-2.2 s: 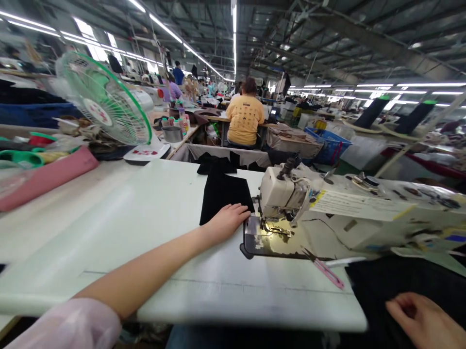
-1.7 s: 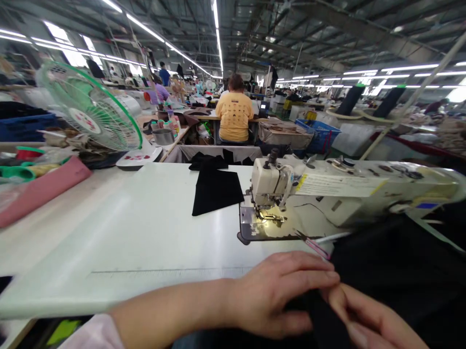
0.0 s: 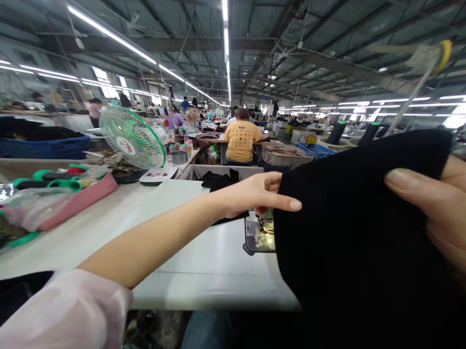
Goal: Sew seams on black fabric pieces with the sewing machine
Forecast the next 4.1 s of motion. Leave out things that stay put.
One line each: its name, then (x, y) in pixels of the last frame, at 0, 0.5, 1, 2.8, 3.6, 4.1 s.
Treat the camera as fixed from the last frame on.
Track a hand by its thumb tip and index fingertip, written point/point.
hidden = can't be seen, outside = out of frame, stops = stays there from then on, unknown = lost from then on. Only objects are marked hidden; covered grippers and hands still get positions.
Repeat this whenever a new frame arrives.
black fabric piece: (353, 242) (297, 265) (250, 284) (257, 272) (248, 276) (233, 261)

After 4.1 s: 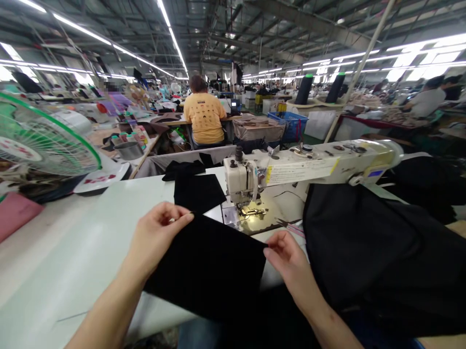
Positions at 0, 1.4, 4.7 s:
black fabric piece: (208, 267) (217, 237) (194, 202)
black fabric piece: (364, 242) (364, 242) outside
left hand: (198, 217)/(180, 224) (248, 279)/(255, 270) (258, 296)/(292, 256)
right hand: (265, 251)/(269, 248) (264, 269)/(250, 265) (265, 274)/(261, 275)

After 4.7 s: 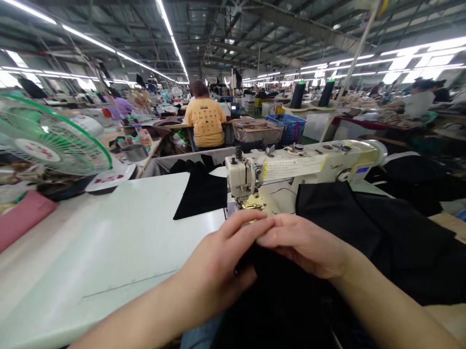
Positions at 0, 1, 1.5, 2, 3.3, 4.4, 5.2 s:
black fabric piece: (280, 296) (218, 225) (220, 251) (222, 270) (220, 250) (228, 239) (218, 253)
left hand: (252, 258)/(276, 224) (219, 182)/(216, 193) unknown
right hand: (255, 234)/(254, 241) (285, 210)/(283, 203) unknown

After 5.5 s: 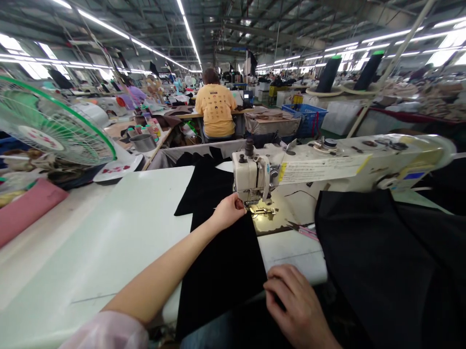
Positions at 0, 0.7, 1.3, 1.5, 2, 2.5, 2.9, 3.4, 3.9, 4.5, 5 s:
black fabric piece: (222, 267) (221, 238) (213, 195) (213, 191) (199, 191) stops
black fabric piece: (375, 257) (375, 257) (375, 257) (375, 257) (375, 257) (390, 252) outside (243, 292) (241, 263) (239, 265) (243, 274)
left hand: (243, 212)/(242, 211) (250, 282)/(260, 274) (243, 221)/(249, 221) (240, 217)/(248, 213) (225, 207)/(229, 206) (284, 281)/(305, 267) (338, 331)/(381, 313) (204, 303)/(209, 317) (216, 234)/(206, 248) (217, 237)/(218, 231) (210, 249)/(213, 243)
right hand: (275, 288)/(265, 292) (265, 269)/(254, 271) (256, 225)/(249, 226) (289, 240)/(284, 231) (347, 252)/(348, 259) (367, 286)/(368, 290) outside/(425, 324) outside/(264, 329) (270, 245)/(271, 238) (270, 232)/(272, 233) (283, 245)/(289, 240)

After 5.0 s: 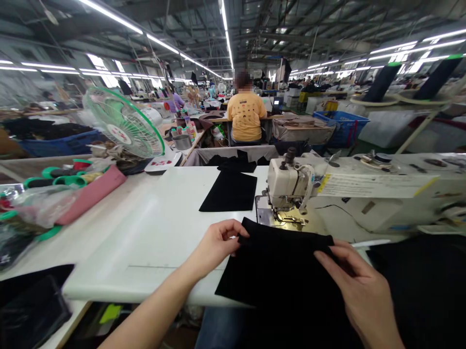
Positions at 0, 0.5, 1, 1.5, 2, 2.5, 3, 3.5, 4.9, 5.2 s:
black fabric piece: (280, 271) (282, 271) (278, 274) (282, 274) (284, 267) (259, 260) (254, 266) (254, 261) (241, 188) (230, 177)
left hand: (246, 242)/(247, 238) (248, 228)/(244, 226) (245, 225)/(240, 227) (244, 223)/(234, 227) (243, 223)/(230, 222) (246, 203)/(243, 203) (269, 218)/(270, 218) (272, 217)/(272, 212) (250, 204)/(257, 198) (248, 199)/(252, 194)
right hand: (317, 255)/(322, 251) (336, 253)/(331, 244) (337, 248)/(336, 242) (337, 247)/(338, 239) (335, 240)/(333, 238) (314, 269)/(319, 271) (306, 305)/(295, 305) (306, 298)/(292, 293) (403, 279)/(408, 282) (422, 280)/(410, 284)

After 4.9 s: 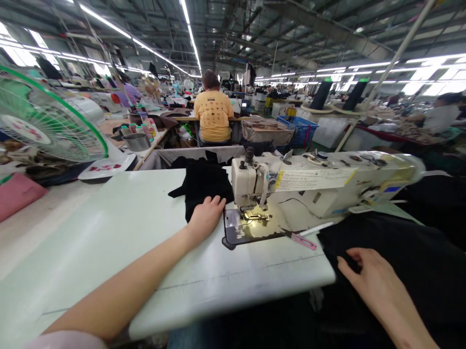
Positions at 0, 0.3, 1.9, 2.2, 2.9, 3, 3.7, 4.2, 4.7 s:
black fabric piece: (205, 192) (193, 181) stops
black fabric piece: (393, 254) (393, 254) (234, 236) (231, 265) (229, 290) (229, 284) (226, 284) (224, 290) (218, 293)
left hand: (215, 208)/(223, 201) (213, 203)/(218, 197) (229, 142)/(228, 140) unknown
right hand: (341, 255)/(344, 256) (351, 253)/(345, 258) (325, 174)/(332, 177) unknown

